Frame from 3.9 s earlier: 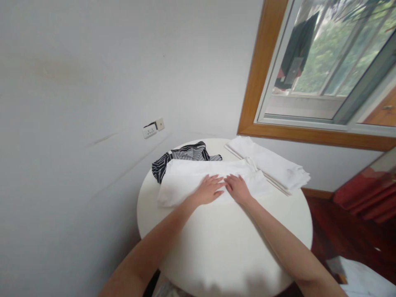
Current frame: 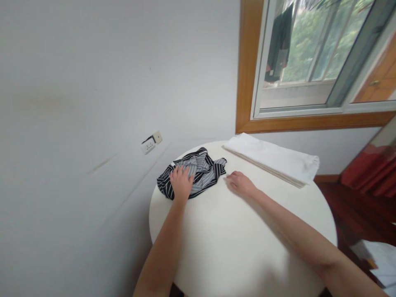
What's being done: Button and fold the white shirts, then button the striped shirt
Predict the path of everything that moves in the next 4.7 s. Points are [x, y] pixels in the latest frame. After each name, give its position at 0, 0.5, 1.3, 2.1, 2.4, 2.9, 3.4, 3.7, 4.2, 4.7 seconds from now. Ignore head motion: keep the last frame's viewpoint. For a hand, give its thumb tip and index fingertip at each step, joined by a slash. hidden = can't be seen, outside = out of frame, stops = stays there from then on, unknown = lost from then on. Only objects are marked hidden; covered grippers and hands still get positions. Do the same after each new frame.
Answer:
black and white striped shirt: [194, 172] [189, 174] [218, 209] [221, 216] [221, 218] [224, 225] [231, 225] [232, 228] [236, 227] [236, 229]
left hand: [193, 176]/[190, 169] [195, 180]/[189, 172] [199, 175]/[198, 169] [205, 178]/[206, 172] [200, 178]/[203, 172] [201, 174]/[201, 170] [199, 175]/[199, 172] [208, 181]/[207, 176] [216, 187]/[215, 179] [233, 198]/[232, 187]
right hand: [232, 183]/[227, 178] [217, 185]/[214, 185] [232, 207]/[228, 203] [234, 200]/[232, 198] [237, 201]/[235, 200] [235, 205]/[233, 202] [258, 199]/[258, 198] [253, 183]/[253, 179] [266, 181]/[268, 185] [236, 174]/[242, 174]

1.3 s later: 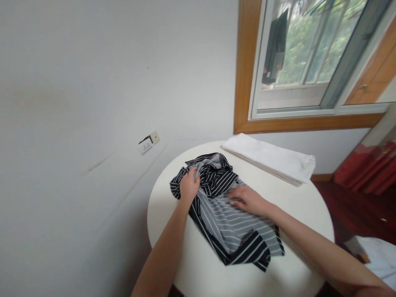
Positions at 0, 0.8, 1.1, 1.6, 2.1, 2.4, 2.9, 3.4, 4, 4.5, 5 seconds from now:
black and white striped shirt: [222, 208] [225, 215] [224, 217] [227, 224] [234, 224] [235, 227] [238, 226] [238, 228] [235, 229] [238, 236] [241, 229]
left hand: [199, 175]/[197, 169] [205, 178]/[205, 172] [200, 178]/[202, 172] [201, 174]/[200, 170] [198, 175]/[199, 172] [207, 181]/[207, 176] [216, 186]/[214, 179] [233, 198]/[231, 186] [228, 204]/[225, 189] [226, 186]/[227, 183] [226, 183]/[225, 177]
right hand: [232, 206]/[229, 202] [235, 199]/[232, 197] [237, 200]/[235, 200] [235, 204]/[234, 201] [258, 198]/[257, 197] [253, 182]/[252, 178] [265, 180]/[267, 184] [235, 173]/[241, 173] [220, 184]/[219, 182] [228, 209]/[223, 197] [244, 170]/[245, 170]

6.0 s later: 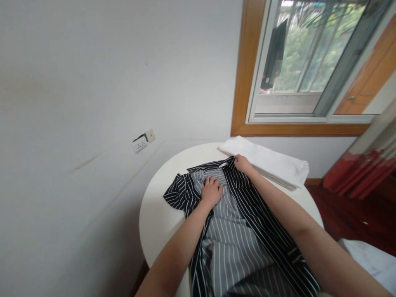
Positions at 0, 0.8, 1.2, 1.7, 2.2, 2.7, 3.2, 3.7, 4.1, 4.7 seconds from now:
left hand: [221, 185]/[219, 178] [195, 172]/[188, 173] [195, 173]/[193, 171] [212, 164]/[210, 165] [220, 180]/[220, 175] [218, 177]/[220, 173] [181, 178]/[177, 181] [172, 174]/[170, 175] [175, 175]/[169, 167] [185, 174]/[185, 169]
right hand: [235, 162]/[234, 160] [225, 180]/[225, 174] stops

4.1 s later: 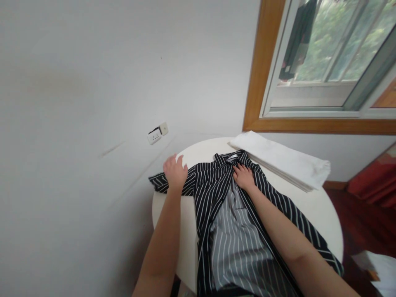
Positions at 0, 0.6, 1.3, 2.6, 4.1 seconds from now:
black and white striped shirt: [238, 221] [233, 222] [229, 222] [236, 225] [232, 223]
left hand: [184, 166]/[179, 158] [193, 166]/[193, 161] [223, 172]/[224, 166] [226, 178]/[224, 172] [221, 166]/[221, 171]
right hand: [234, 173]/[234, 167] [233, 173]/[233, 166] [226, 174]/[226, 168] [265, 175]/[265, 175] [224, 177]/[223, 172]

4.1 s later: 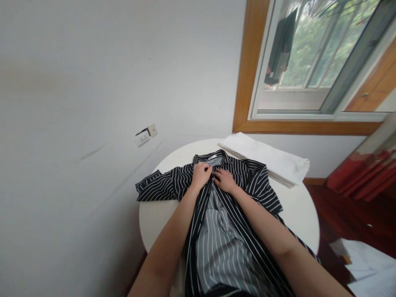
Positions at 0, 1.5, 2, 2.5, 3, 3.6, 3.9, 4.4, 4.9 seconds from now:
left hand: [211, 167]/[211, 172] [212, 180]/[210, 176] [194, 162]/[192, 161] [199, 164]/[196, 166] [198, 159]/[196, 161] [209, 168]/[212, 165] stops
right hand: [214, 178]/[213, 173] [216, 180]/[215, 174] [232, 160]/[230, 157] [223, 161]/[224, 161] [227, 156]/[228, 156] [219, 167]/[215, 165] [218, 168]/[214, 164] [219, 169]/[216, 167] [222, 165]/[220, 163]

